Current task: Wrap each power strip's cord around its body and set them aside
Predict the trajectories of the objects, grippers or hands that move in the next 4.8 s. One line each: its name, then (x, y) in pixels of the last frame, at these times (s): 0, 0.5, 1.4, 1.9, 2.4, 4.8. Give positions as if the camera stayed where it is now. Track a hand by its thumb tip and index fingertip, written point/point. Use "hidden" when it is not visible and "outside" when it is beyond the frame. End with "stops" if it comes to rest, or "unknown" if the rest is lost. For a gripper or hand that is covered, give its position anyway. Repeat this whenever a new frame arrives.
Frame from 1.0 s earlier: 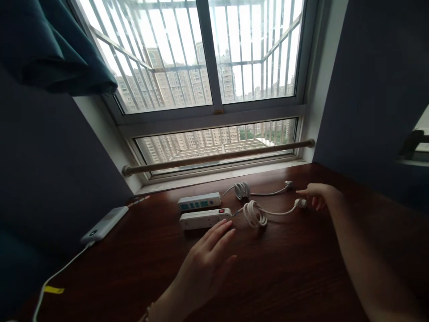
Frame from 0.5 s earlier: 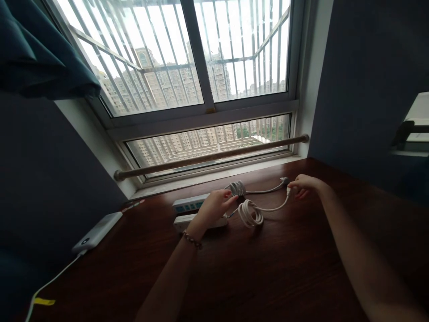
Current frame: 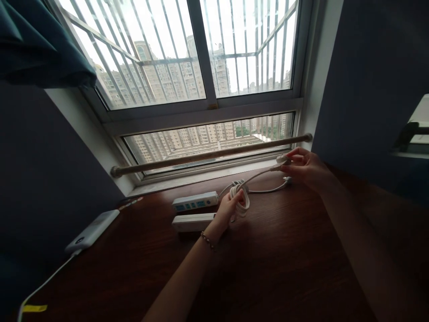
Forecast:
white power strip with red switch: (199, 222) (196, 224) (195, 223) (196, 224) (196, 227) (118, 197)
left hand: (243, 191)/(246, 195) (235, 199)/(240, 193) (236, 191)/(240, 190) (233, 198)/(238, 192) (227, 212)/(230, 200) (123, 186)/(127, 191)
right hand: (282, 169)/(289, 159) (262, 189)/(267, 178) (242, 218)/(239, 214) (231, 219)/(232, 202) (235, 220)/(232, 205) unknown

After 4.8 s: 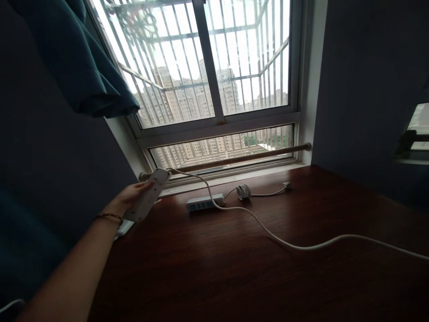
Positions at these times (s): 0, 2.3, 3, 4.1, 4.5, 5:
white power strip with red switch: (147, 195) (188, 200) (212, 191) (228, 172) (211, 175) (243, 198)
left hand: (157, 183)/(157, 188) (191, 191)/(194, 188) (219, 186)/(216, 180) (226, 186)/(218, 165) (215, 184)/(209, 179) (237, 198)/(242, 195)

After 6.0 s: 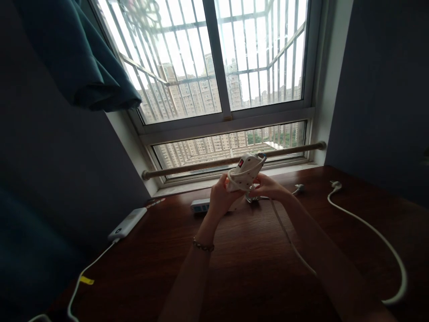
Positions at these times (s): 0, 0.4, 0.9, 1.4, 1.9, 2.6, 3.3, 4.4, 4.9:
white power strip with red switch: (243, 174) (247, 174) (252, 196) (242, 172) (210, 177) (247, 202) (259, 221) (213, 173) (231, 184)
left hand: (245, 191)/(235, 179) (246, 192)/(239, 177) (242, 198)/(247, 182) (238, 186)/(225, 170) (215, 179)/(201, 180) (241, 214)/(241, 202) (242, 211)/(254, 214) (216, 174)/(216, 177) (231, 182)/(231, 193)
right hand: (247, 196)/(242, 180) (249, 192)/(246, 190) (271, 197)/(247, 184) (246, 177)/(247, 185) (249, 200)/(251, 202) (251, 190)/(256, 192) (251, 203)/(264, 194) (262, 179)/(267, 183) (262, 176)/(267, 177)

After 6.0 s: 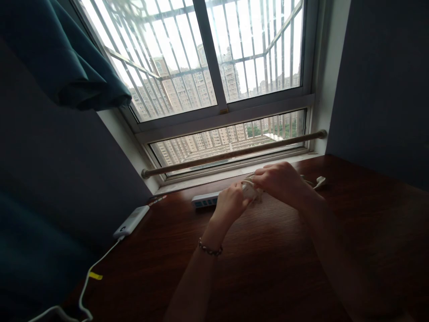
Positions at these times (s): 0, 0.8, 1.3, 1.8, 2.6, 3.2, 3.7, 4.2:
white power strip with red switch: (249, 189) (266, 193) (299, 228) (206, 163) (223, 175) (240, 182) (249, 231) (235, 173)
left hand: (251, 199)/(245, 189) (251, 197)/(263, 183) (273, 234)/(269, 187) (202, 167)/(211, 168) (225, 176)/(232, 181) (239, 205)/(235, 188) (230, 248)/(242, 222) (220, 216)/(218, 177)
right hand: (259, 183)/(263, 188) (263, 182)/(273, 170) (272, 184)/(263, 186) (251, 180)/(254, 179) (259, 168)/(266, 167) (245, 196)/(255, 193) (247, 217)/(248, 206) (231, 184)/(224, 187)

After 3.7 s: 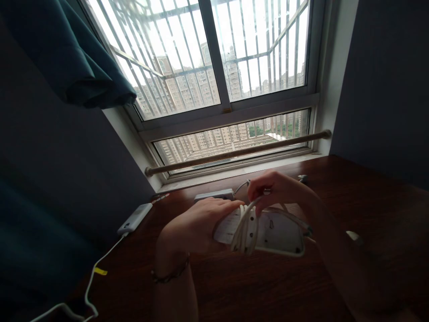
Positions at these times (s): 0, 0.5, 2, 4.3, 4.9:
white power strip with red switch: (255, 230) (241, 172) (236, 174) (243, 169) (237, 167)
left hand: (235, 247)/(247, 221) (227, 214)/(224, 175) (248, 188)/(244, 185) (251, 189)/(254, 179) unknown
right hand: (253, 216)/(253, 205) (236, 183)/(229, 186) (292, 156)/(275, 174) (280, 146)/(278, 152) (252, 191)/(255, 192)

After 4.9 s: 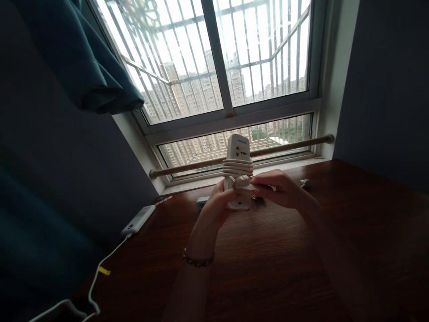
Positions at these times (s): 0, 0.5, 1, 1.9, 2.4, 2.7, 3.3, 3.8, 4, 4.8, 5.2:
white power strip with red switch: (238, 171) (234, 164) (240, 167) (234, 164) (234, 161) (232, 158) (227, 161) (226, 161) (232, 161) (231, 156) (229, 158)
right hand: (252, 195)/(255, 196) (240, 207)/(239, 206) (249, 221)/(258, 221) (237, 211)/(247, 214) (234, 205)/(234, 199) (236, 200)/(238, 199) (246, 202)/(248, 200) (238, 203)/(243, 202) (239, 206)/(243, 205) (240, 198)/(244, 201) (241, 201)/(247, 201)

